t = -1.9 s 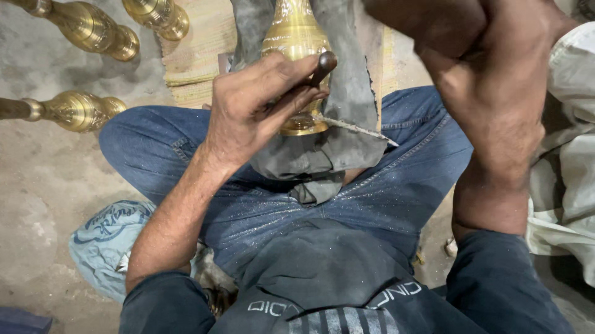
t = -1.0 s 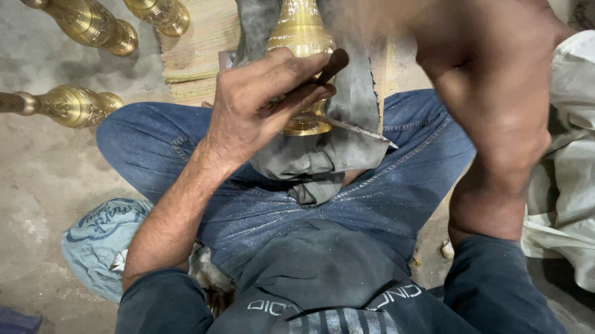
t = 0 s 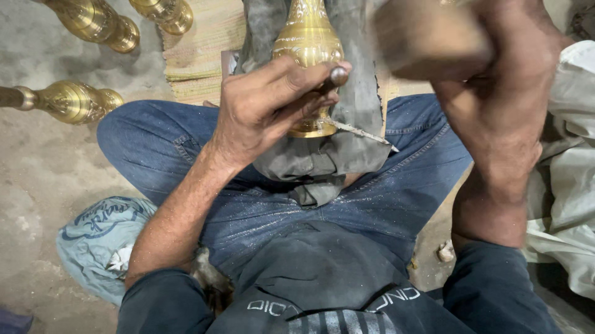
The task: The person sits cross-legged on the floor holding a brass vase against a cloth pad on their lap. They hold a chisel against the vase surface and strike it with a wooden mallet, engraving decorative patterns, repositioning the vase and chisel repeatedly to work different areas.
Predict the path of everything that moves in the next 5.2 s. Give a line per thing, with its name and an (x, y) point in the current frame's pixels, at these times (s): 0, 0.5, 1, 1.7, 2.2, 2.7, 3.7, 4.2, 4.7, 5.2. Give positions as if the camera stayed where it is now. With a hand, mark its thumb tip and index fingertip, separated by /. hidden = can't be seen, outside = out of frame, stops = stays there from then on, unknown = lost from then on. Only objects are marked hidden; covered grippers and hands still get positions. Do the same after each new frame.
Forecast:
wooden mallet: (437, 39) (437, 38) (467, 31) (417, 64) (467, 57) (417, 74) (531, 58) (486, 45) (420, 55) (435, 55)
metal chisel: (327, 83) (327, 80) (329, 83) (319, 93) (330, 92) (318, 97) (324, 77) (330, 78) (327, 81) (332, 79)
left hand: (327, 101)/(327, 72) (326, 100)/(327, 71) (326, 101)/(330, 71) (325, 109)/(333, 78) (321, 109)/(333, 78) (320, 111)/(336, 79) (327, 99)/(329, 66) stops
right hand: (449, 54)/(472, 16) (452, 62)/(470, 35) (461, 52)/(469, 26) (446, 50)/(462, 28) (432, 67)/(474, 14) (444, 67)/(462, 42) (440, 67)/(474, 41) (437, 67)/(468, 32) (445, 71)/(464, 32) (437, 67)/(463, 45)

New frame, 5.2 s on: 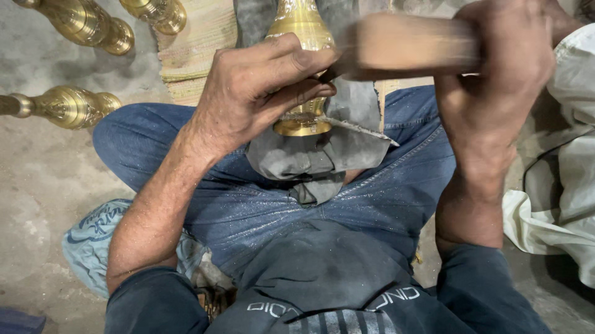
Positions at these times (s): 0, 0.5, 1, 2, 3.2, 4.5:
wooden mallet: (432, 45) (504, 32) (423, 54) (507, 35) (430, 64) (319, 12)
metal chisel: (325, 74) (333, 72) (326, 79) (336, 79) (326, 79) (258, 71)
left hand: (323, 95)/(328, 61) (325, 96)/(334, 63) (323, 98)/(337, 61) (324, 100)/(346, 61) (315, 98)/(340, 63) (263, 79)/(258, 62)
right hand: (436, 56)/(461, 33) (439, 43)/(469, 24) (447, 62)/(470, 30) (446, 56)/(478, 33) (425, 55)/(447, 43) (295, 83)/outside

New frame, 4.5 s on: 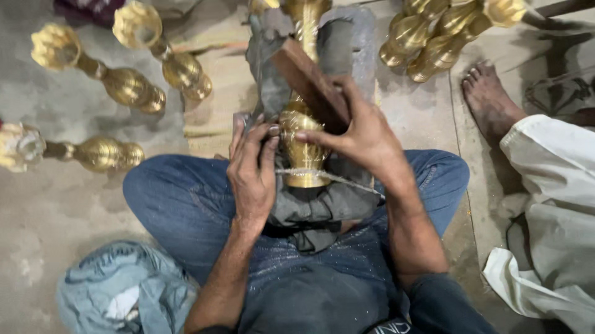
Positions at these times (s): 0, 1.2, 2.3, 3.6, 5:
wooden mallet: (321, 93) (350, 107) (365, 99) (376, 102) (369, 100)
metal chisel: (270, 133) (278, 165) (281, 160) (299, 137) (293, 135)
engraved brass vase: (301, 107) (317, 95) stops
left hand: (273, 139)/(270, 126) (300, 148)/(289, 140) (307, 145)/(296, 127) (307, 143)/(301, 130) (306, 140)/(296, 124)
right hand: (300, 143)/(326, 84) (378, 101)/(377, 83) (392, 109)/(403, 89) (387, 100)/(393, 85) (367, 100)/(380, 80)

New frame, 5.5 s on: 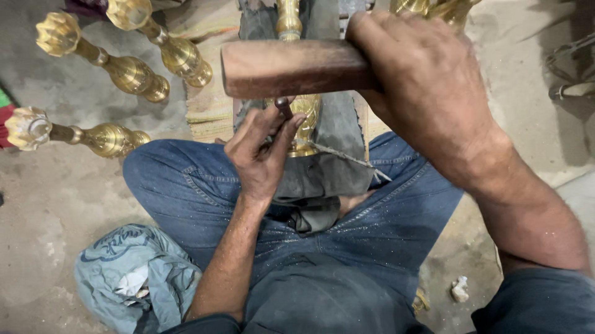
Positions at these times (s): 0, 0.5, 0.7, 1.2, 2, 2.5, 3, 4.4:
wooden mallet: (339, 65) (341, 69) (340, 70) (360, 66) (349, 69) (352, 56) (359, 79) (348, 73)
metal chisel: (284, 110) (284, 110) (284, 111) (286, 111) (284, 117) (285, 107) (279, 126) (224, 86)
left hand: (297, 122)/(283, 111) (296, 119)/(284, 102) (296, 121)/(285, 104) (298, 119)/(287, 99) (294, 121)/(283, 104) (295, 123)/(286, 100) (291, 123)/(286, 108) (232, 87)/(223, 74)
right hand: (360, 67)/(367, 44) (376, 58)/(373, 47) (367, 58)/(371, 49) (378, 53)/(375, 43) (378, 66)/(379, 50) (378, 63)/(379, 46) (375, 69)/(375, 52) (333, 76)/(335, 65)

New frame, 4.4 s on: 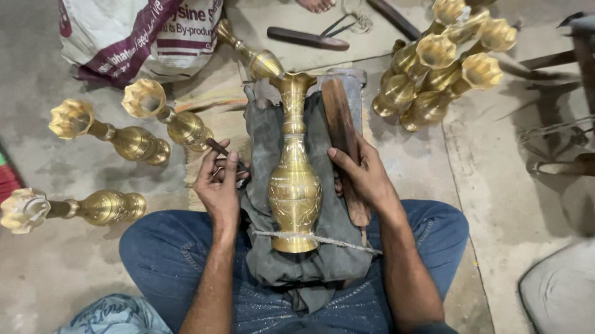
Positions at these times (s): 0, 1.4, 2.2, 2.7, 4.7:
wooden mallet: (345, 148) (306, 140) (317, 156) (310, 162) (343, 121)
metal chisel: (226, 154) (246, 169) (248, 160) (273, 148) (300, 165)
left hand: (233, 156)/(226, 142) (250, 170)/(248, 150) (261, 168)/(253, 147) (286, 159)/(279, 138) (303, 181)/(299, 163)
right hand: (331, 152)/(332, 139) (282, 189)/(316, 134) (293, 205)/(326, 153) (281, 212)/(323, 164) (379, 130)/(385, 116)

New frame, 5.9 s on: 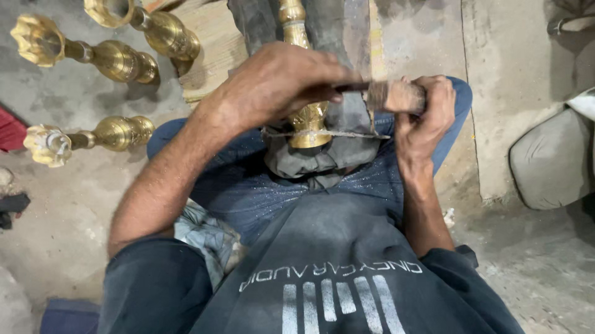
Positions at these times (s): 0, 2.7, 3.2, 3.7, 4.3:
wooden mallet: (402, 97) outside outside outside outside
metal chisel: (344, 88) (283, 35) (299, 40) stops
left hand: (336, 101)/(355, 79) (299, 50)/(288, 36) (311, 55)/(299, 32) stops
right hand: (408, 91)/(422, 85) outside (352, 12)/outside outside outside

